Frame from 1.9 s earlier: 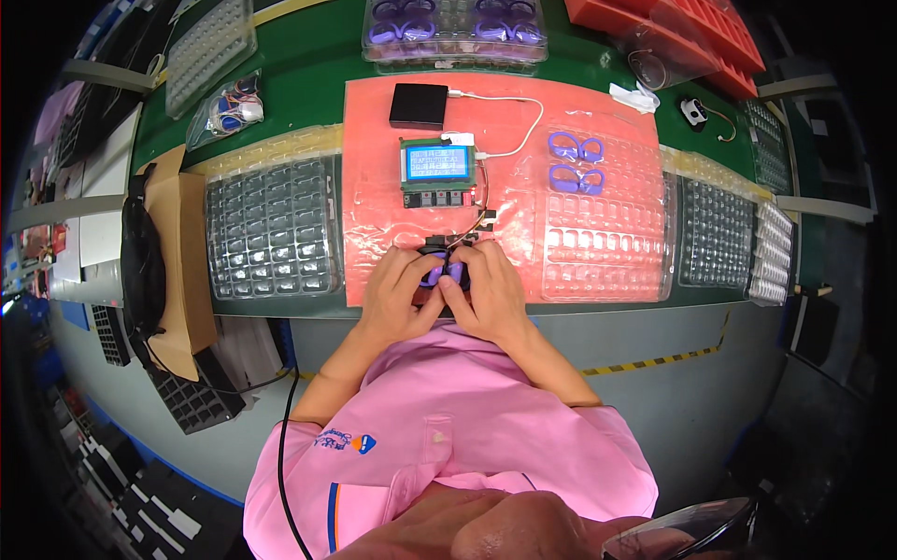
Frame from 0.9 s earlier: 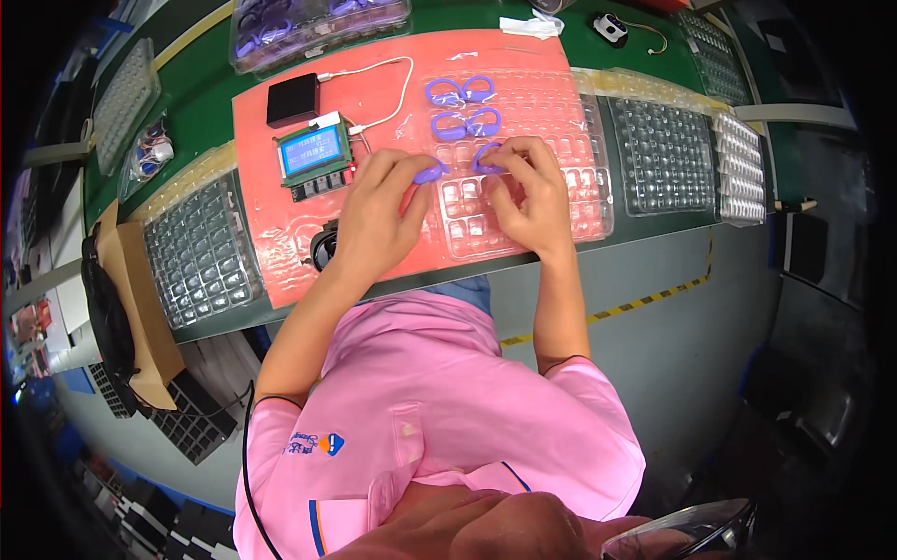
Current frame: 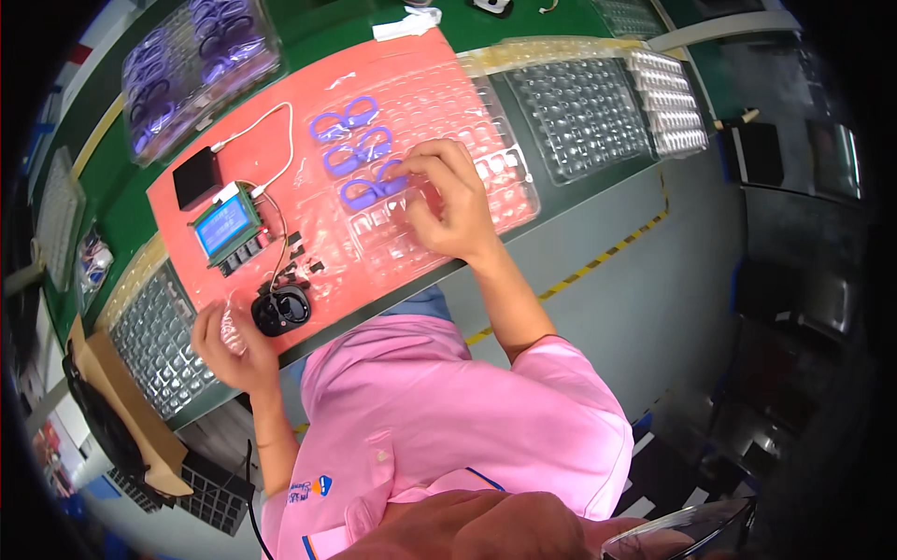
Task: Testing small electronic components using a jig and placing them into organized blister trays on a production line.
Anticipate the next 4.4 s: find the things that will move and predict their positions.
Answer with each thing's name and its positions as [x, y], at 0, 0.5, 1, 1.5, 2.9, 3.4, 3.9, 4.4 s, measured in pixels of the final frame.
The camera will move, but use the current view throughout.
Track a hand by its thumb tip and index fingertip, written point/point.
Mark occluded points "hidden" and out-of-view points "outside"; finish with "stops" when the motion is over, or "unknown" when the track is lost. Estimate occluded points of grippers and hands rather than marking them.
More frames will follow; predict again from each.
purple ear-hook earbud: [391, 178] [408, 165] stops
empty clear blister tray: [157, 343] [157, 343] [154, 354] [156, 361] [172, 367] [149, 346] [67, 232] [45, 201]
empty clear blister tray: [580, 115] [580, 115] [590, 84] outside hidden hidden hidden hidden
left hand: [233, 311]/[219, 305] [232, 343]/[207, 349] [229, 349]/[219, 356] [236, 384]/[229, 390] [235, 393]/[219, 383] [205, 418]/[189, 392] [207, 360]/[219, 369] [223, 349]/[234, 372]
right hand: [424, 195]/[402, 170] [552, 127]/[572, 114] [588, 123]/[604, 126] [561, 155]/[583, 148] [240, 309]/[208, 281] [201, 302]/[187, 249] [111, 149]/[121, 128] [61, 150]/[66, 141]

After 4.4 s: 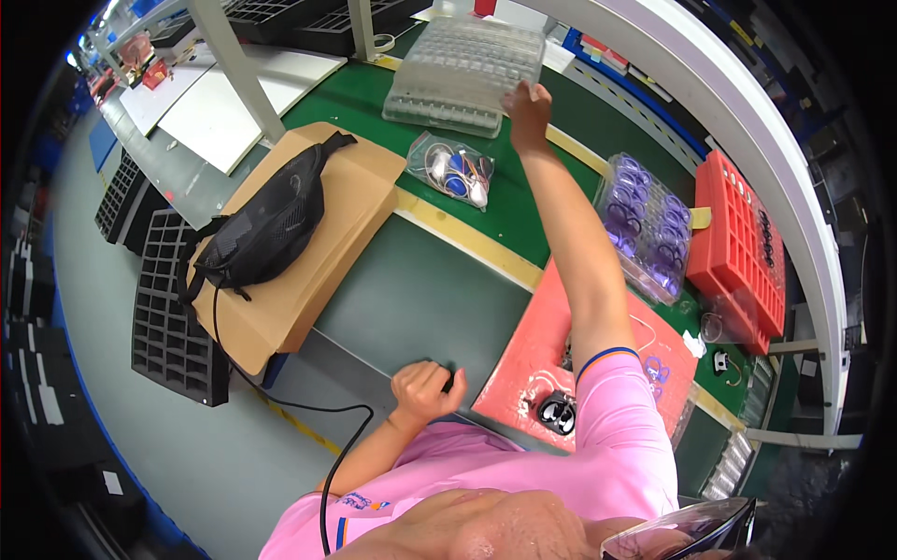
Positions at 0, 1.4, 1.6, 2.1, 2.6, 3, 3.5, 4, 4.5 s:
empty clear blister tray: [469, 67] [461, 88] stops
clear blister tray with purple earbuds: hidden [641, 416] [641, 418] [663, 429] [718, 333] [675, 229] [667, 236] [689, 265] [689, 265]
left hand: [456, 367]/[441, 386] [445, 348]/[428, 367] [445, 343]/[428, 360] [441, 336]/[421, 355] [442, 342]/[428, 363] [441, 352]/[430, 372] [442, 356]/[430, 375] [433, 351]/[421, 372] [425, 346]/[412, 370]
right hand: [523, 81]/[522, 81] [641, 468]/[660, 462] [627, 466]/[650, 463] [643, 469]/[658, 473] [688, 386]/[704, 393] [664, 272]/[684, 279] [650, 274]/[683, 273] [688, 330]/[698, 330] [771, 331]/[774, 328]

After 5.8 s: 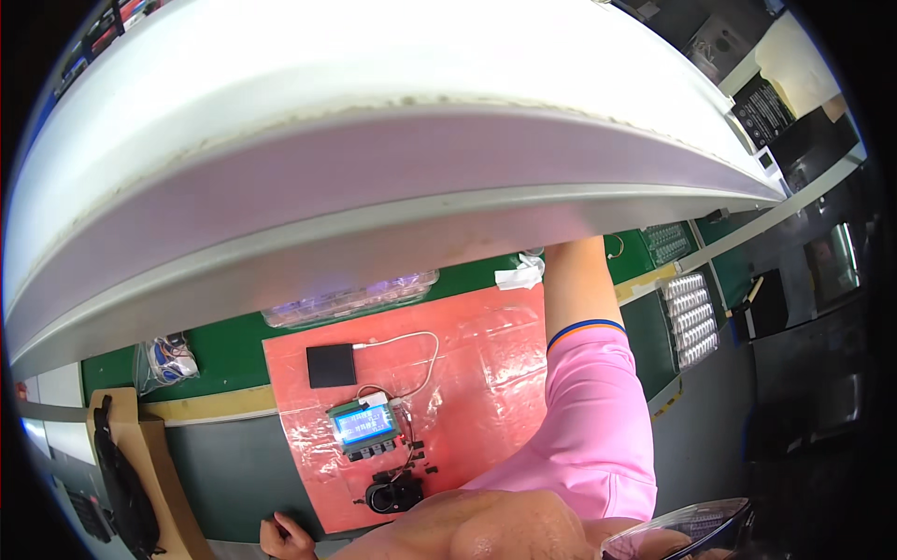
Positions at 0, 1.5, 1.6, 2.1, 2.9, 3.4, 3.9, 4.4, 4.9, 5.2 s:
clear blister tray with dark blue earbuds: hidden [552, 357] [544, 367] [538, 385] [525, 392] stops
dark blue ear-hook earbud: hidden [545, 466] [545, 466] [545, 466] [545, 466] [545, 466] [535, 441] [495, 508] [378, 527] [372, 523]
dark blue ear-hook earbud: hidden [586, 530] [586, 530] [586, 530] [586, 530] [586, 530] [547, 489] [520, 517] [394, 531] [388, 524]
left hand: [275, 505]/[283, 512] [377, 512]/[377, 521] [420, 505]/[417, 511] [499, 476]/[508, 457] [516, 474]/[499, 436] [503, 450]/[501, 427] [516, 423]/[523, 407] [475, 468]/[480, 461] [366, 496]/[363, 489] [371, 493]/[367, 483]
right hand: [534, 159]/[540, 148] [641, 383]/[646, 379] [630, 390]/[634, 386] [614, 380]/[612, 373] [598, 402]/[600, 399] [593, 423]/[597, 421] [537, 439]/[543, 438] [540, 447]/[546, 444] [423, 475]/[421, 465] [423, 475]/[419, 463]

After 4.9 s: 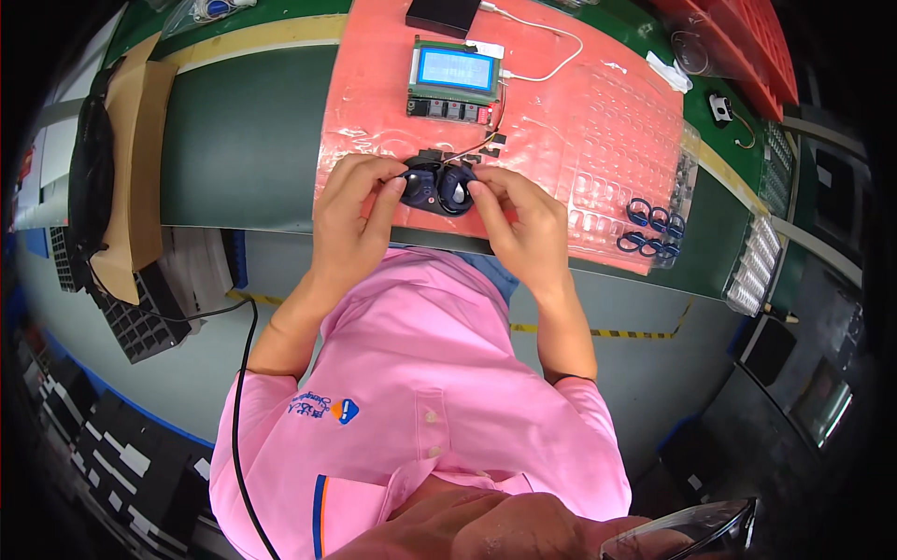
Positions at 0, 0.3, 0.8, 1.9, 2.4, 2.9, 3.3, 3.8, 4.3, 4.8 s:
dark blue ear-hook earbud: [421, 185] [417, 179] [416, 179] [425, 182] [421, 183] [565, 98] [603, 83] stops
dark blue ear-hook earbud: [455, 188] [443, 182] [441, 177] [456, 177] [469, 179] [640, 103] [628, 103] stops
left hand: [396, 182]/[398, 168] [403, 181]/[407, 163] [413, 203]/[416, 166] [423, 215]/[432, 172] [419, 205]/[415, 176] [539, 108]/[557, 82] [584, 86]/[602, 72] [591, 100]/[605, 87] [624, 181]/[633, 176] [625, 192]/[629, 187]
right hand: [481, 186]/[485, 172] [478, 189]/[482, 171] [450, 211]/[462, 168] [443, 204]/[455, 172] [462, 194]/[476, 167] [633, 110]/[637, 91] [627, 116]/[623, 96] [658, 128]/[662, 112] [640, 248]/[643, 245] [607, 231]/[609, 241]

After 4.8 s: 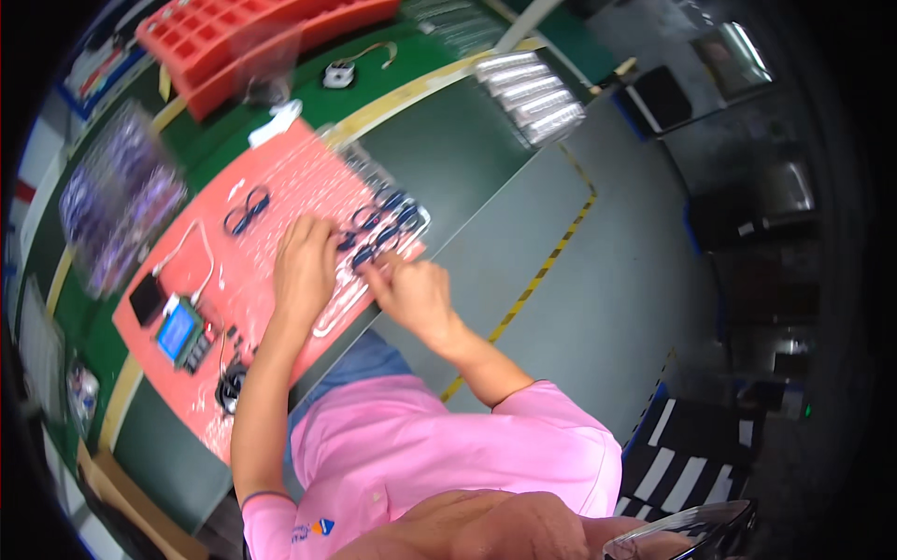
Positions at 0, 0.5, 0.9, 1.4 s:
dark blue ear-hook earbud: [345, 239] [269, 294] [209, 386] [235, 390]
dark blue ear-hook earbud: [364, 259] [366, 254] [358, 257] [242, 384]
left hand: [332, 237]/[331, 230] [253, 298]/[250, 293] [204, 392]/[202, 391] [227, 396]/[223, 393]
right hand: [365, 268]/[381, 266] [369, 261]/[384, 259] [361, 261]/[374, 257] [258, 364]/[255, 350]

